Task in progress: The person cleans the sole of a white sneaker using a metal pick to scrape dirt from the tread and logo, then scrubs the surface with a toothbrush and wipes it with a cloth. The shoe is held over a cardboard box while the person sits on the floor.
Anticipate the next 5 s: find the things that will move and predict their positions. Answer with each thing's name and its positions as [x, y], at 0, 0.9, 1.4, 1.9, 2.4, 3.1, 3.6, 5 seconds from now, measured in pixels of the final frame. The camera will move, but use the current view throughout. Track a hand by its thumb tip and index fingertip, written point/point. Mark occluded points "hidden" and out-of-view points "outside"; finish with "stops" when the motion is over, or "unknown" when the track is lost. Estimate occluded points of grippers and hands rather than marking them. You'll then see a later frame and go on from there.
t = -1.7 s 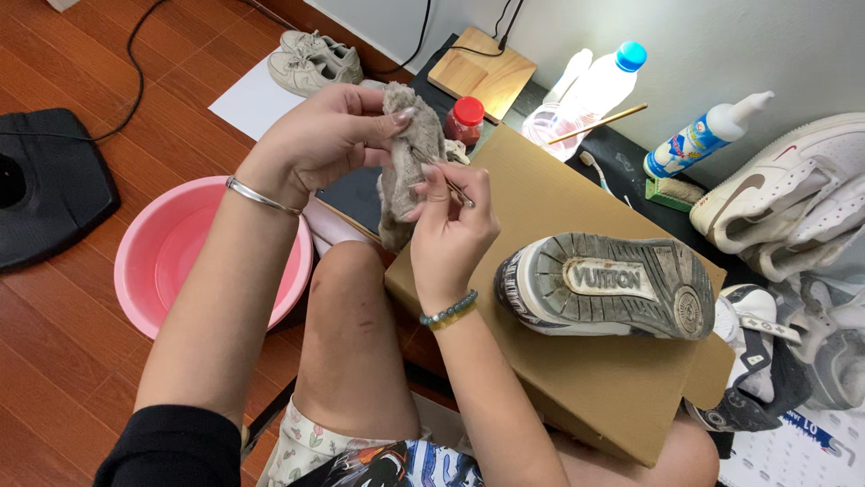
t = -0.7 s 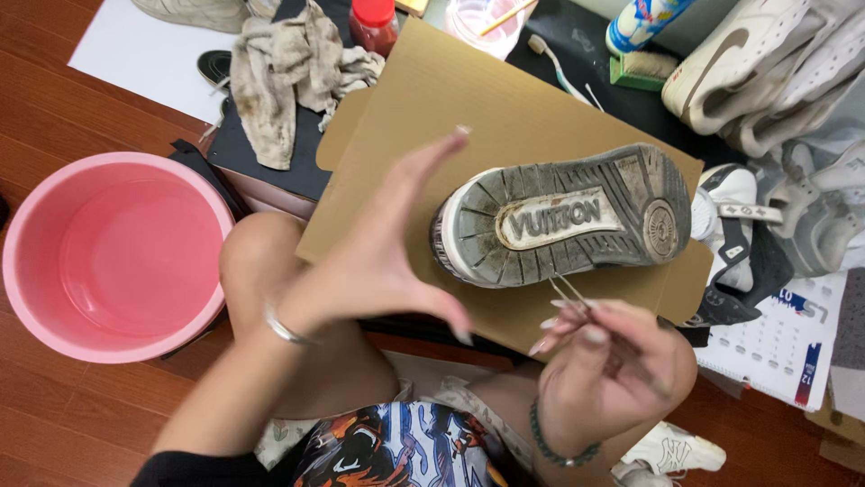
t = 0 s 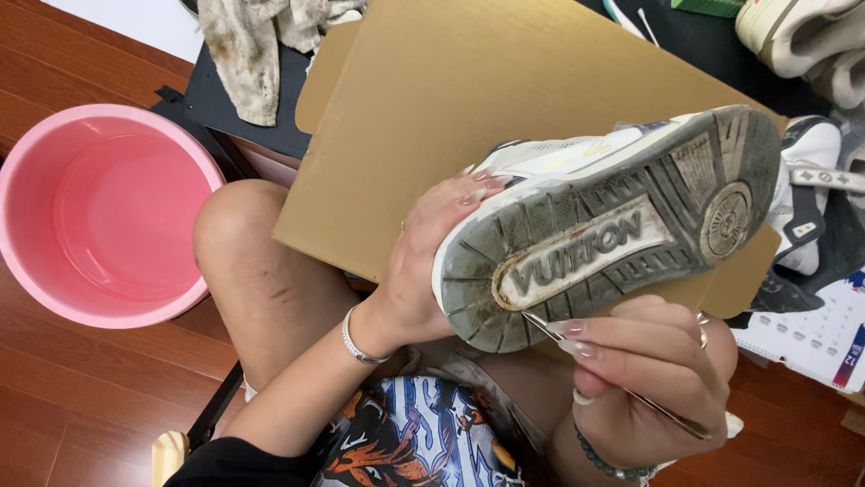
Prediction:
metal tweezers: [615, 376] [589, 380] [576, 389] [594, 388] [596, 383] [639, 402] [582, 396] [628, 393]
left hand: [518, 291]/[479, 202] [512, 282]/[478, 219] [515, 283]/[477, 215] [515, 276]/[483, 227] [519, 271]/[484, 216] [520, 279]/[471, 210] [524, 271]/[471, 206] [517, 265]/[475, 206]
right hand: [571, 362]/[591, 342] [556, 380]/[577, 356] [559, 361]/[574, 353] [575, 373]/[582, 358] [578, 368]/[594, 353] [621, 391]/[659, 377] [585, 390]/[631, 405] [621, 380]/[660, 386]

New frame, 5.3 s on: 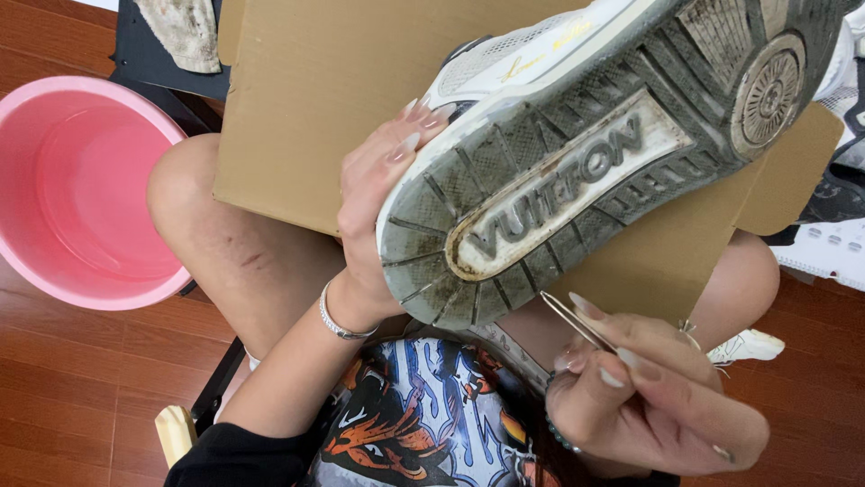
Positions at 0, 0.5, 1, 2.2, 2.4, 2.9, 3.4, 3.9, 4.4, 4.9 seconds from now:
white sneaker with gray Vuitton sole: [597, 156] [592, 168] [589, 161] [589, 166] [586, 170] [579, 162] [573, 165] [566, 173] [578, 174] [577, 166]
metal tweezers: [624, 365] [603, 368] [648, 362] [630, 329] [635, 343] [679, 325] [668, 316] [703, 287] [701, 275] [681, 271]
left hand: [472, 211]/[419, 145] [449, 207]/[412, 160] [463, 220]/[407, 152] [458, 211]/[406, 149] [464, 216]/[408, 150] [451, 209]/[402, 150] [436, 209]/[394, 157] [409, 192]/[392, 148] [422, 213]/[398, 164] [444, 217]/[395, 162]
right hand: [616, 353]/[671, 355] [597, 339]/[645, 347] [639, 348]/[691, 346] [620, 302]/[675, 316] [618, 315]/[671, 322] [673, 309]/[717, 301] [653, 294]/[702, 290] [686, 262]/[737, 263] [675, 260]/[729, 250] [651, 249]/[702, 251]

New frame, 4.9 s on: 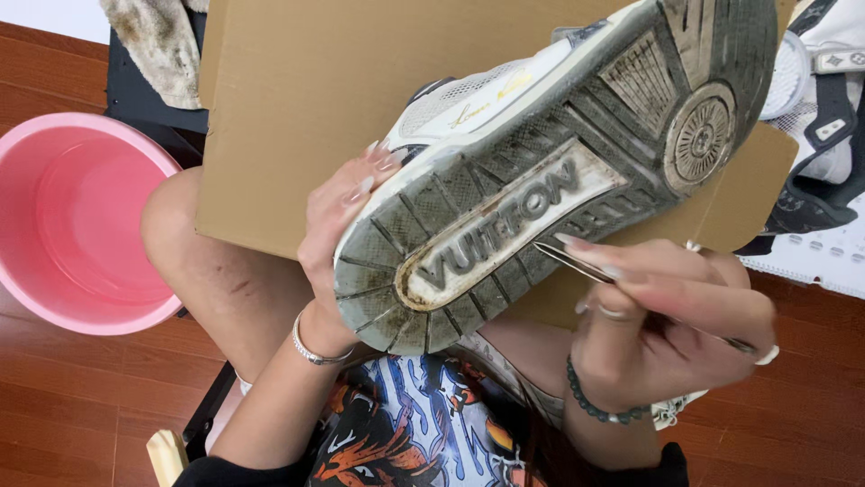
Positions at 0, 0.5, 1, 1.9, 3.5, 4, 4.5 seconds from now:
white sneaker with gray Vuitton sole: [551, 183] [539, 178] [506, 203] [527, 139] stops
metal tweezers: [635, 294] outside hidden hidden hidden hidden hidden
left hand: [418, 239]/[365, 191] [399, 225]/[369, 174] [371, 242]/[346, 196] [237, 99]/[195, 5] outside outside unknown
right hand: [605, 273]/[656, 273] outside outside outside outside unknown

